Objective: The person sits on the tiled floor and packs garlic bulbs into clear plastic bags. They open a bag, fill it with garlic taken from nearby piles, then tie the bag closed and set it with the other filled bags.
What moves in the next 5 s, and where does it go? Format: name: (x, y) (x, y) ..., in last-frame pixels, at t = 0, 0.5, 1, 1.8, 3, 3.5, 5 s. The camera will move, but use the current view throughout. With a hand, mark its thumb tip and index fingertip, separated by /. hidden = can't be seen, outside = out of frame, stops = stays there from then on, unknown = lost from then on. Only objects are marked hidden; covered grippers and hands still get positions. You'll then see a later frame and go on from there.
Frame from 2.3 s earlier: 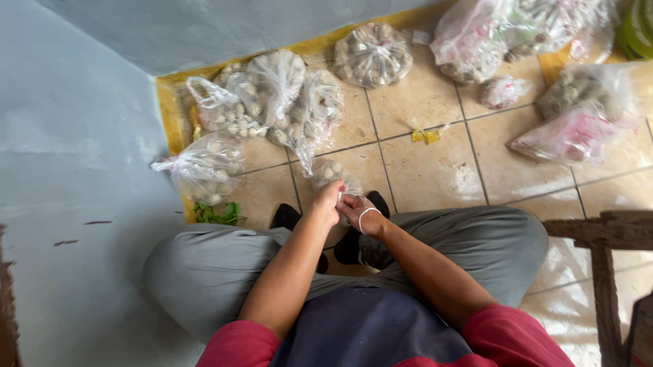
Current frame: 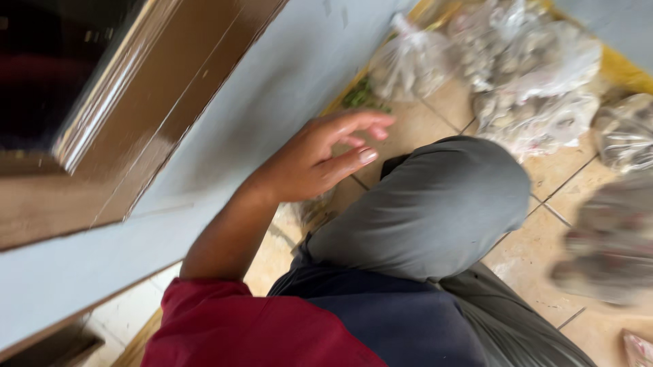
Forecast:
small clear bag of garlic: hidden hidden (590, 109) (318, 181) hidden hidden hidden
clear bag with green leaves: (309, 209) (306, 181) (296, 210) (289, 228) (289, 228) hidden hidden
clear red-printed bag of garlic: (536, 120) (536, 120) (536, 120) (536, 120) (536, 120) (536, 120) (563, 207)
left hand: (374, 153)/(393, 120) (312, 204)/(299, 182) (275, 224)/(282, 211) (311, 159)/(309, 151) (349, 74)/(350, 65) (465, 192)/(476, 170) (574, 156)/(581, 153)

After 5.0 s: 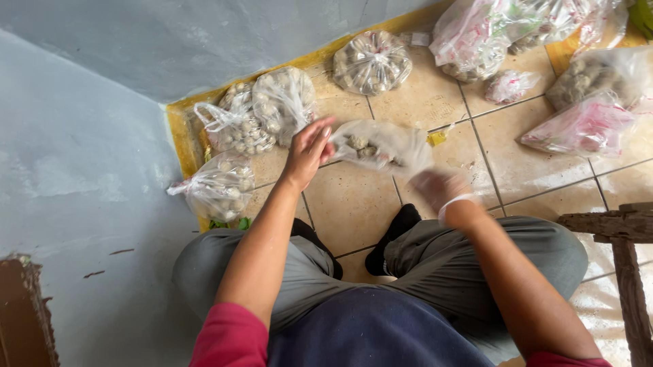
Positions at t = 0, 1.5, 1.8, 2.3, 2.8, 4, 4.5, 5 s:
clear red-printed bag of garlic: (375, 146) (360, 172) (363, 169) (362, 169) (362, 171) (357, 177) (362, 176) (363, 170)
left hand: (329, 133)/(334, 122) (287, 189)/(281, 182) (328, 183)/(335, 170) (355, 216)/(373, 204) (371, 217)/(375, 193) (381, 203)/(373, 178) (379, 204)/(374, 192) (382, 191)/(377, 174)
right hand: (407, 188)/(414, 182) (343, 246)/(350, 220) (348, 242)/(355, 227) (380, 248)/(374, 230) (389, 212)/(384, 194) (373, 168)/(367, 157) (351, 170)/(348, 153) (406, 166)/(405, 148)

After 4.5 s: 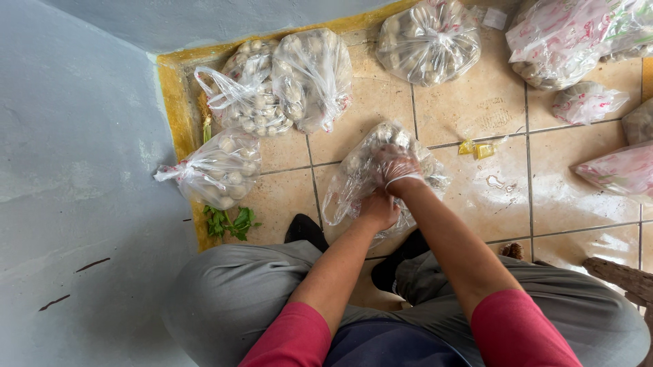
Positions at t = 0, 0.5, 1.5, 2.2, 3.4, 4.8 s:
clear red-printed bag of garlic: (383, 171) (387, 167) (389, 169) (382, 169) (385, 175) (433, 200)
left hand: (397, 205)/(392, 190) (405, 196)/(403, 175) (385, 197)/(395, 169) (395, 206)/(404, 178) (398, 211)/(395, 202) (380, 190)/(378, 192)
right hand: (373, 165)/(374, 143) (441, 175)/(442, 151) (384, 215)/(388, 187) (411, 183)/(418, 163) (379, 171)/(373, 149) (496, 174)/(510, 176)

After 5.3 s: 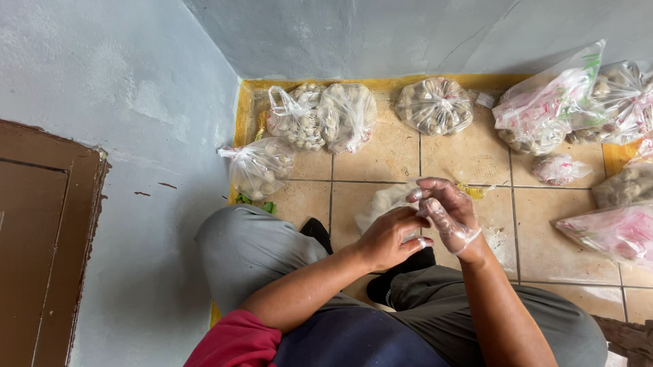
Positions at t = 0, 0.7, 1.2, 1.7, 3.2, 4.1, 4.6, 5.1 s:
clear red-printed bag of garlic: (388, 209) (376, 208) (378, 220) (380, 221) (381, 226) (382, 216) stops
left hand: (421, 242)/(423, 233) (382, 200)/(385, 191) (366, 203)/(359, 197) (369, 210)/(364, 209) (380, 240)/(385, 221) (394, 213)/(387, 217) (391, 203)/(386, 216) (376, 194)/(373, 205)
right hand: (429, 204)/(422, 187) (385, 220)/(384, 217) (397, 222)/(399, 222) (398, 238)/(408, 226) (388, 240)/(393, 222) (402, 229)/(396, 212) (376, 222)/(374, 218) (377, 222)/(376, 225)

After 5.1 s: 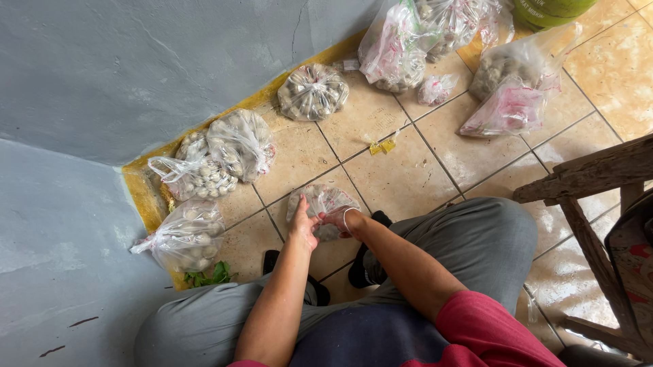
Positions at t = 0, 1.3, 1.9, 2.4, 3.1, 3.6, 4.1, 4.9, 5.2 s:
left hand: (302, 194)/(309, 205) (320, 224)/(320, 207) (334, 211)/(334, 208) (330, 210)/(326, 200) (304, 250)/(298, 230) (336, 248)/(335, 226) (330, 251)/(327, 230) (325, 256)/(323, 241) (306, 244)/(299, 232)
right hand: (317, 217)/(320, 220) (344, 206)/(348, 204) (348, 176)/(349, 184) (332, 212)/(334, 209) (351, 222)/(348, 207) (89, 311)/(68, 300) unknown

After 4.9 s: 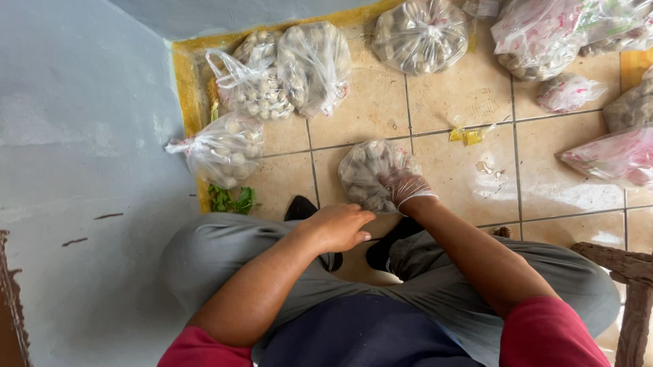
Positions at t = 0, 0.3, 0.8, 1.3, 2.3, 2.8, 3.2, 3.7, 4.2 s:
clear red-printed bag of garlic: (377, 175) (381, 174) (410, 153) (410, 153) (410, 153) (410, 153) (410, 153) (410, 153) (408, 140)
clear bag of garlic with white handles: (314, 67) (314, 67) (314, 67) (314, 67) (340, 92) (342, 149) (348, 154) (336, 171) (349, 177)
left hand: (368, 235)/(370, 217) (351, 212)/(347, 195) (343, 203)/(337, 190) (330, 126)/(346, 99) (322, 92)/(325, 97) (322, 181)/(333, 178) (312, 203)/(315, 194) (289, 216)/(289, 212) (327, 231)/(310, 232)
right hand: (386, 194)/(381, 174) (395, 172)/(399, 162) (421, 175)/(422, 152) (441, 211)/(439, 185) (431, 207)/(429, 181) (353, 177)/(352, 162) (395, 133)/(392, 136) (379, 161)/(374, 158) (416, 147)/(429, 134)

